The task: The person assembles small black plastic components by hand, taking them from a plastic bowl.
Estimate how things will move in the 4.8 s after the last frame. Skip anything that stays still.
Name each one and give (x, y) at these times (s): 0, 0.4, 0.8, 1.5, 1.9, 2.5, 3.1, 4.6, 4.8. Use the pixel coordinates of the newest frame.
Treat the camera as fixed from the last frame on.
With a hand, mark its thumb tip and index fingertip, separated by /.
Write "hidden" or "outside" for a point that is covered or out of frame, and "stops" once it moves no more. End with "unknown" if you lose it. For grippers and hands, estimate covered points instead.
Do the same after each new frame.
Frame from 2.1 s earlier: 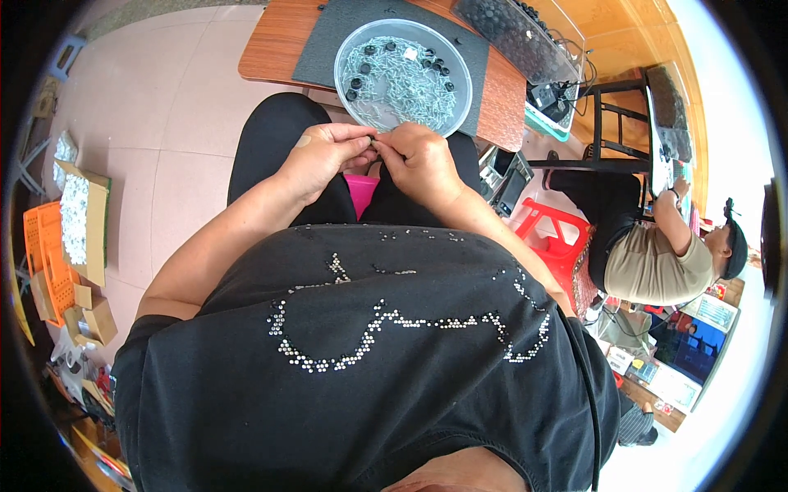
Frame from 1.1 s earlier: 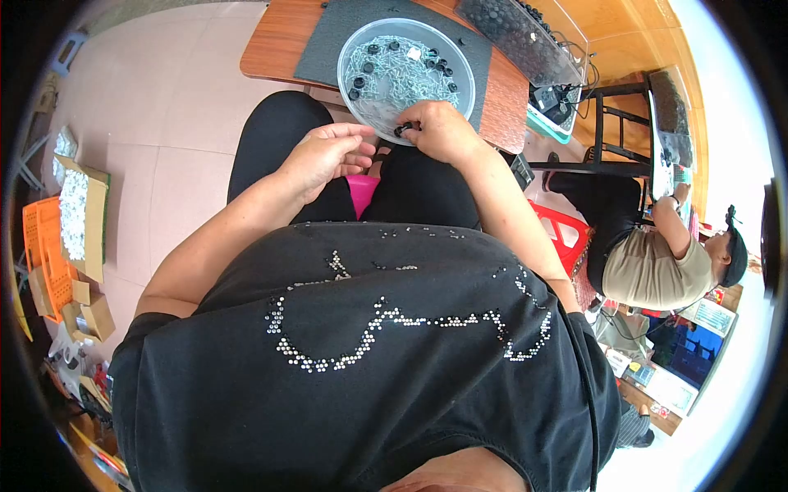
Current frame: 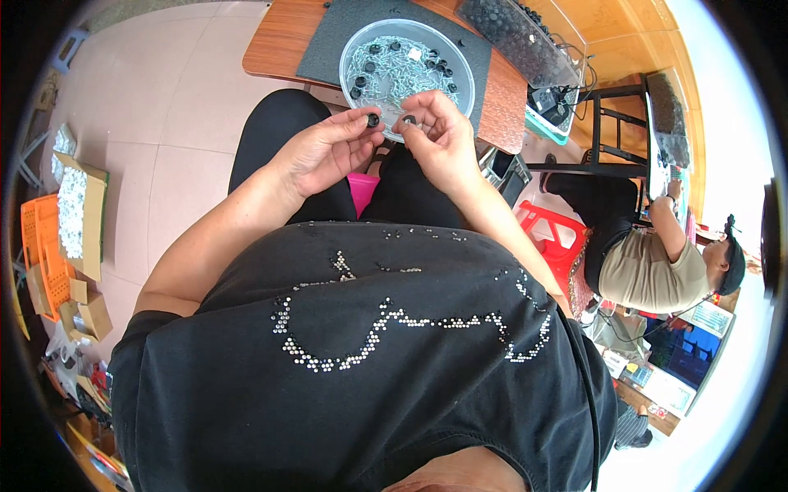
small black plastic cap: (372, 121) (376, 124) (377, 124) (378, 126) (381, 129) (381, 137) (380, 144) hidden hidden
small black plastic insert: (410, 119) (403, 126) (395, 126) (391, 130) (388, 131) (387, 138) (382, 145) hidden hidden
left hand: (365, 115)/(379, 110) (367, 119)/(383, 111) (370, 118)/(384, 111) (370, 120)/(386, 113) (371, 123)/(387, 114) (373, 122)/(393, 126) (374, 121)/(387, 139) (356, 127)/(371, 134) (353, 125)/(367, 127)
right hand: (402, 123)/(399, 110) (399, 132)/(398, 114) (401, 133)/(396, 112) (396, 137)/(399, 124) (392, 135)/(395, 125) (389, 145)/(389, 124) (384, 154)/(377, 131) (528, 33)/(522, 32) (449, 88)/(450, 87)

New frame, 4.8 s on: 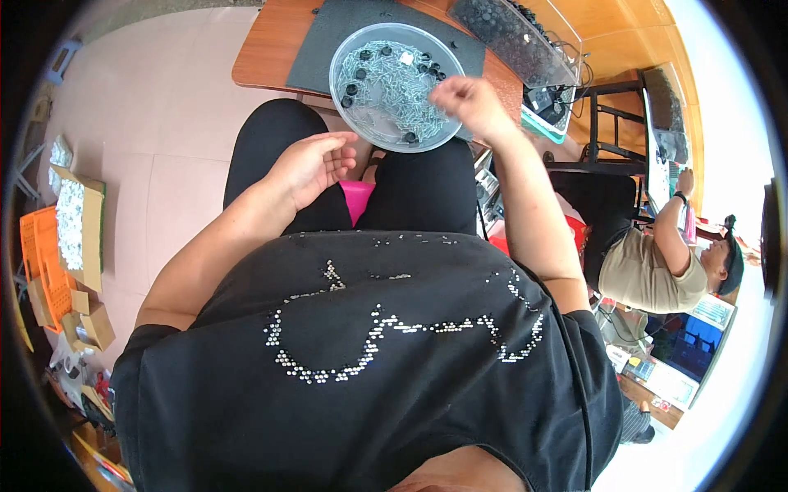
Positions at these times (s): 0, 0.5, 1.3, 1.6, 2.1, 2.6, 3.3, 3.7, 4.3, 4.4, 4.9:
mint green basin of black caps: outside outside outside outside outside outside outside outside (318, 35) (335, 60) (402, 123)
clear plastic bowl of metal pins: (396, 87) (396, 87) (396, 87) (401, 87) (421, 87) (432, 85) (454, 80) stops
small black plastic cap: (410, 138) (409, 129) (389, 104) (389, 104) hidden hidden hidden hidden hidden hidden hidden
left hand: (343, 136)/(357, 138) (338, 137)/(350, 136) (301, 115)/(307, 110) (376, 122)/(386, 117) (346, 99)/(355, 101) (361, 33)/(370, 35) outside outside (230, 133)/(233, 125) (242, 157)/(246, 149) (308, 199)/(315, 186)
right hand: (439, 94)/(440, 93) (414, 129)/(416, 119) (440, 168)/(438, 164) (429, 177)/(427, 168) (429, 176)/(426, 169) (430, 177)/(427, 169) (430, 171)/(424, 165) (427, 162)/(424, 158) (449, 124)/(431, 129) (484, 127)/(459, 116) (533, 161)/(503, 139)

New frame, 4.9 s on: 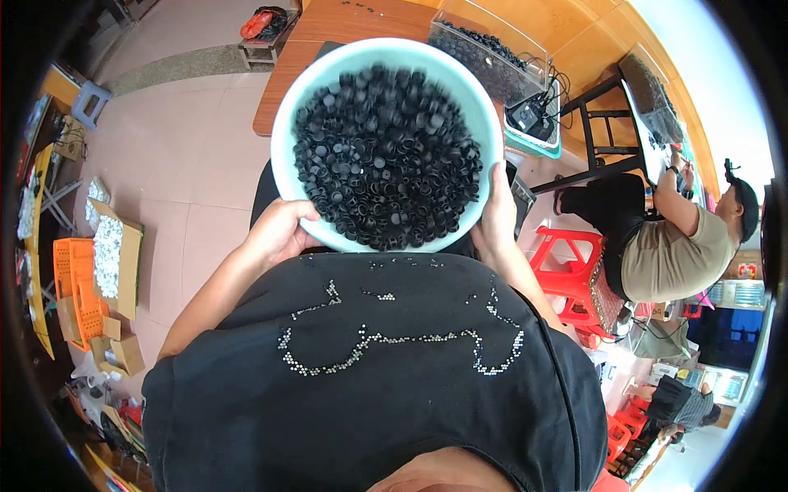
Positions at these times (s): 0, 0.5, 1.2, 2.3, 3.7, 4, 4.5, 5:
mint green basin of black caps: (387, 145) (388, 146) (390, 155) (367, 148) (261, 58) (307, 40) (331, 40) (339, 35)
handful of black plastic caps: hidden hidden hidden (348, 137) (384, 121) stops
left hand: (318, 210)/(325, 202) (323, 208)/(327, 203) (329, 216)/(332, 213) (283, 201)/(288, 204) (233, 102)/(236, 101) (293, 59)/(301, 63) (326, 40)/(330, 49) (300, 37)/(292, 38)
right hand: (507, 162)/(482, 151) (504, 156)/(479, 145) (496, 159)/(520, 139) (340, 170)/(334, 150) (381, 125)/(382, 111) (432, 116)/(428, 112) (439, 155)/(434, 156) (429, 162)/(424, 167)

